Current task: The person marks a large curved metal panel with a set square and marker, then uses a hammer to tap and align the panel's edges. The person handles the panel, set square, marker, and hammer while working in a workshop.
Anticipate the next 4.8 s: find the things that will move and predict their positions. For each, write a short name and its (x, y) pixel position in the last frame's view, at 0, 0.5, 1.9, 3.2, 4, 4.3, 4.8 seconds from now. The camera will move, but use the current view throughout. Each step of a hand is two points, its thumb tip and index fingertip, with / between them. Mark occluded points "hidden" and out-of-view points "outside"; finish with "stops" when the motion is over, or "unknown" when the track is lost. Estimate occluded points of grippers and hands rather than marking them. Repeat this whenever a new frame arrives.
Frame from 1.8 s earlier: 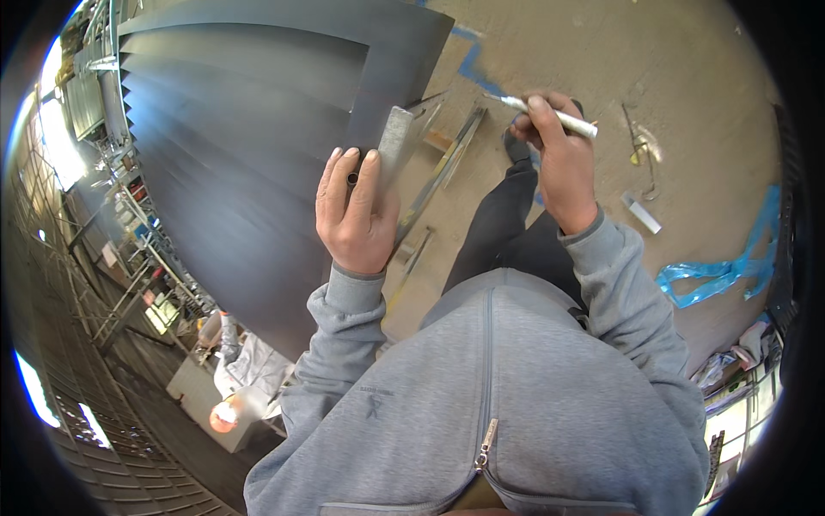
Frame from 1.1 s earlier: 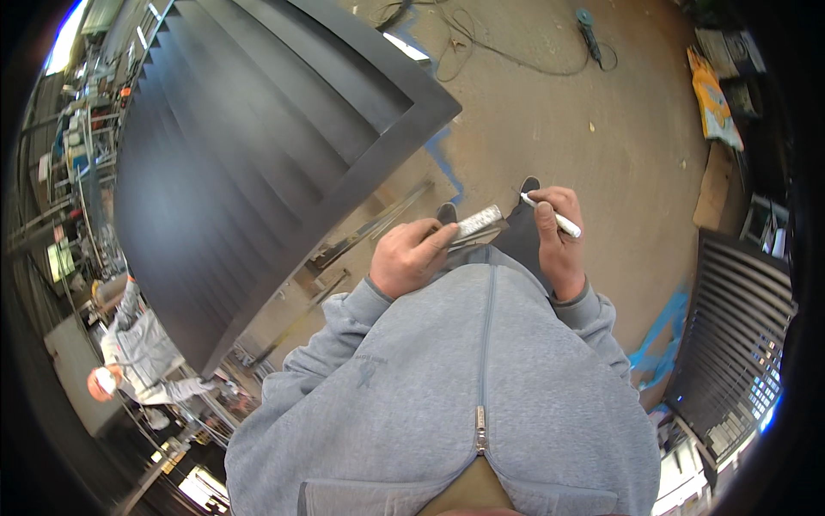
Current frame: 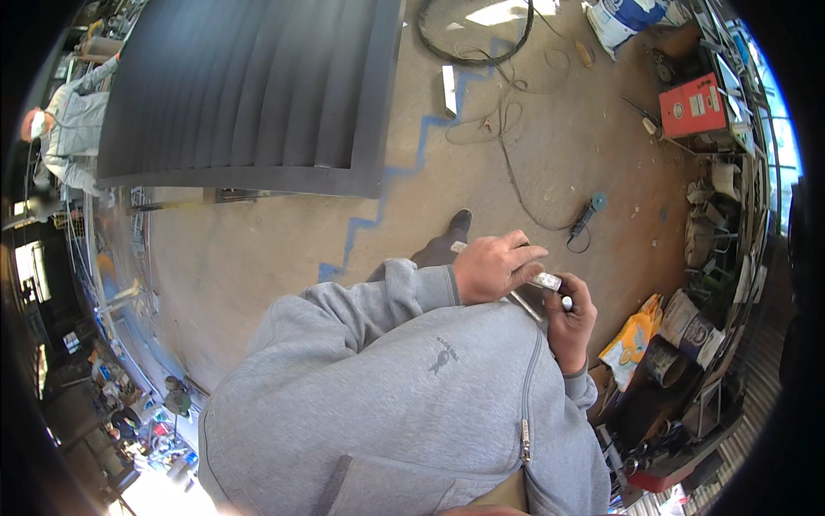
metal triangular set square: (535, 289) (597, 243) (601, 181) (700, 46) (731, 96) (726, 97) (727, 91)
white marker pen: (566, 302) (632, 245) (621, 154) (718, 74) hidden hidden hidden
small black marker cap: hidden (579, 202) (558, 183) hidden hidden hidden hidden
left hand: (538, 272)/(541, 251) (585, 210)/(580, 182) (576, 190)/(563, 177) (696, 24)/(679, 12) (645, 127)/(637, 133) (663, 127)/(656, 133) (673, 121)/(665, 129)
right hand: (547, 291)/(557, 277) (612, 248)/(615, 229) (610, 154)/(609, 154) (715, 71)/(713, 66) (735, 96)/(733, 99) (732, 107)/(735, 114) (725, 88)/(726, 95)

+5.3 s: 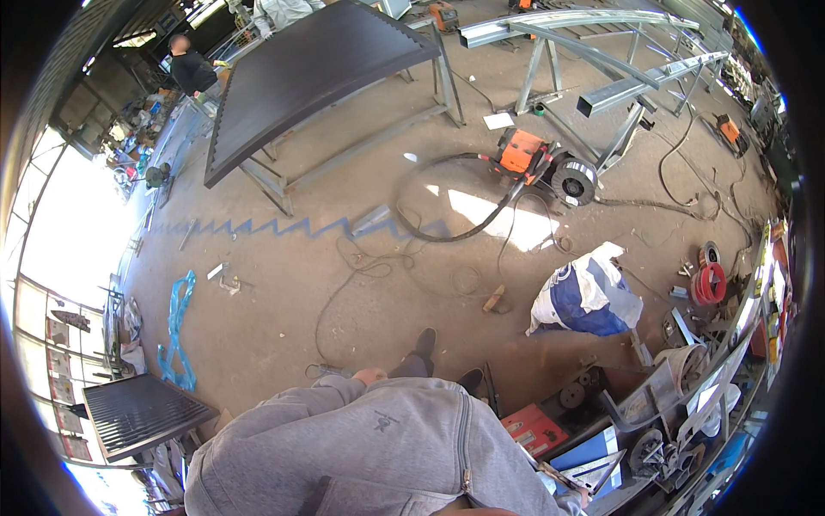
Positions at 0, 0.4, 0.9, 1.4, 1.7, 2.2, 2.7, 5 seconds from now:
large dark louvered metal panel: (303, 75) (303, 75) (303, 75) (303, 75) (303, 75) (254, 84) (247, 65) (161, 92)
left hand: (389, 380)/(386, 376) (387, 380)/(382, 378) (368, 346)/(366, 349) (306, 273)/(307, 282) (251, 208)/(254, 214) (224, 176)/(233, 182) (222, 174)/(227, 178) (126, 94)/(118, 93)
right hand: (596, 469)/(594, 473) (602, 484)/(600, 487) (556, 349)/(562, 345) (421, 184)/(423, 190) (377, 114)/(383, 130) (358, 88)/(357, 93) (350, 79)/(348, 84) (230, 149)/(238, 159)

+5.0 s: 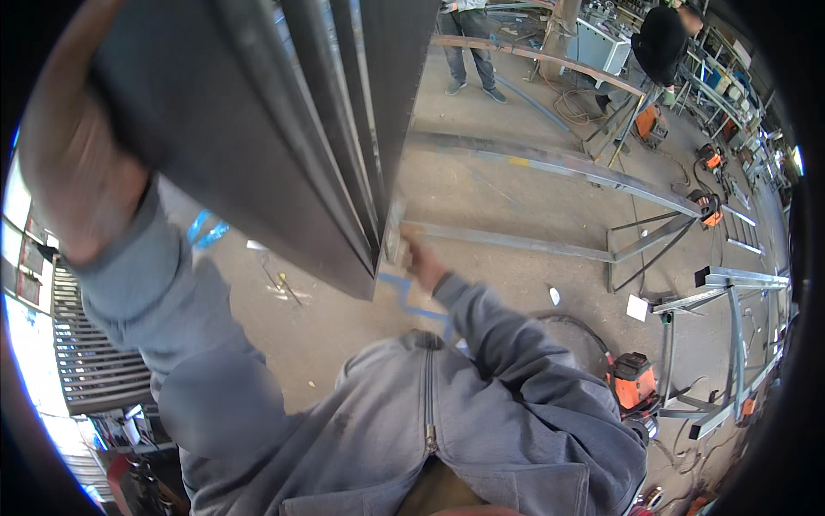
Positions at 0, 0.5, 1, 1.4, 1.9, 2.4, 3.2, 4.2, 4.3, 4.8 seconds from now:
large dark louvered metal panel: (329, 90) (291, 90) (435, 80) (526, 134) (578, 172) (585, 190) (610, 214) (648, 286) stops
right hand: (399, 234)/(399, 243) (370, 278)/(348, 287) (575, 306)/(556, 308) (634, 319)/(629, 320) (682, 327)/(681, 328) (685, 320)/(683, 324) (534, 413)/(532, 415) outside/(410, 515) outside outside

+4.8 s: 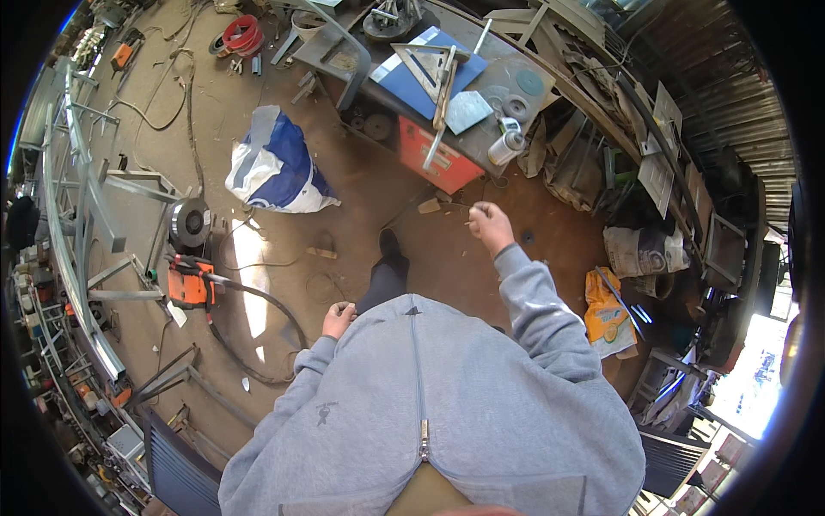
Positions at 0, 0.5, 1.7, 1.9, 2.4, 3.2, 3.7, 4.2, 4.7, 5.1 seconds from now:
metal triangular set square: (425, 67) (426, 69) (330, 185) (294, 341) (239, 416) (143, 406) (146, 432) (147, 422) (154, 425) (156, 423)
white marker pen: hidden hidden hidden (295, 308) (221, 393) (119, 372) (139, 410) (147, 408) (149, 403) (147, 401)
left hand: (352, 305)/(349, 304) (366, 314)/(364, 318) (385, 334)/(382, 335) (339, 364)/(316, 367) (272, 408)/(248, 417) (156, 417)/(158, 412) (157, 437)/(163, 438) (153, 420)/(152, 427) (147, 407)/(156, 427) (148, 404)/(157, 426)
right hand: (472, 210)/(470, 208) (447, 64)/(462, 66) (349, 162)/(334, 151) (308, 320)/(288, 311) (235, 409)/(232, 401) (128, 384)/(130, 380) (142, 416)/(142, 411) (147, 409)/(147, 405) stops

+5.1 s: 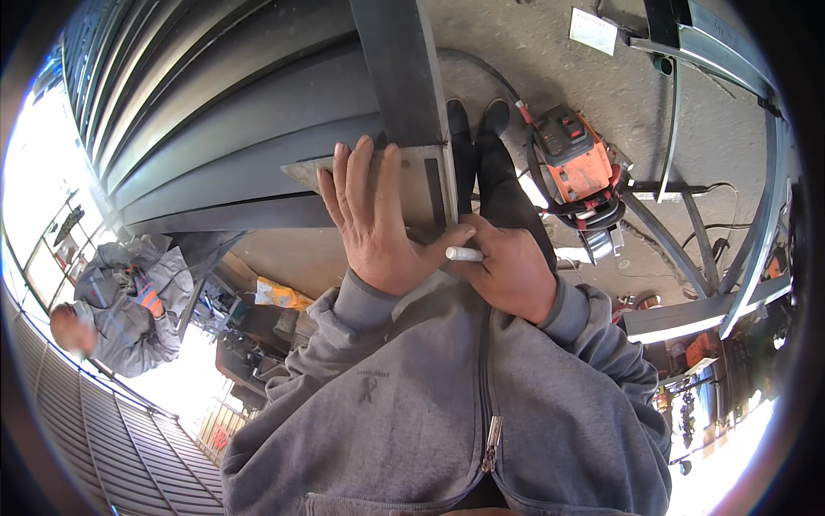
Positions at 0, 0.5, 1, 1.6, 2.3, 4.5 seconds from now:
metal triangular set square: (397, 183) (396, 184) (394, 188) (394, 188) (403, 200) (393, 179)
white marker pen: (464, 254) (517, 201) (506, 268) (685, 179) (499, 196) (512, 120)
left hand: (465, 222)/(392, 148) (457, 233)/(395, 159) (484, 292)/(481, 249) (468, 280)/(461, 261) (359, 170)/(340, 147) (462, 229)/(417, 178)
right hand: (446, 261)/(459, 233) (511, 227)/(505, 190) (530, 282)/(516, 250) (671, 205)/(661, 183) (445, 212)/(471, 169) (469, 138)/(466, 140)

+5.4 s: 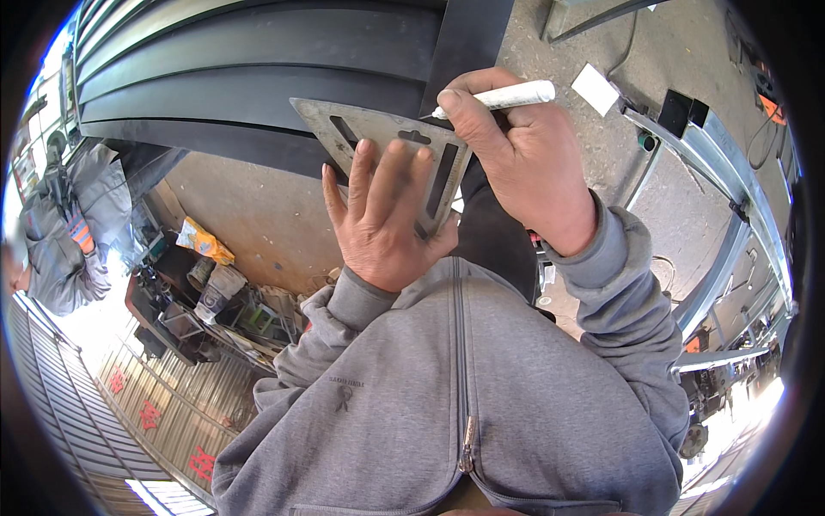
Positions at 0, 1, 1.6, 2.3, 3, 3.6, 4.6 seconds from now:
metal triangular set square: (400, 152) (396, 152) (369, 231) (192, 314) (204, 340) (178, 317) (141, 299)
white marker pen: (496, 99) (562, 161) (442, 255) (199, 320) (195, 328) (170, 317) (134, 295)
left hand: (444, 221)/(428, 154) (440, 215)/(415, 150) (372, 255)/(321, 218) (213, 316)/(210, 313) (218, 344)/(216, 341) (189, 317)/(191, 312) (147, 297)/(145, 292)
right hand: (450, 101)/(456, 103) (522, 155)/(518, 153) (417, 255)/(436, 230) (204, 331)/(202, 319) (199, 339)/(199, 327) (175, 327)/(174, 317) (137, 301)/(136, 296)

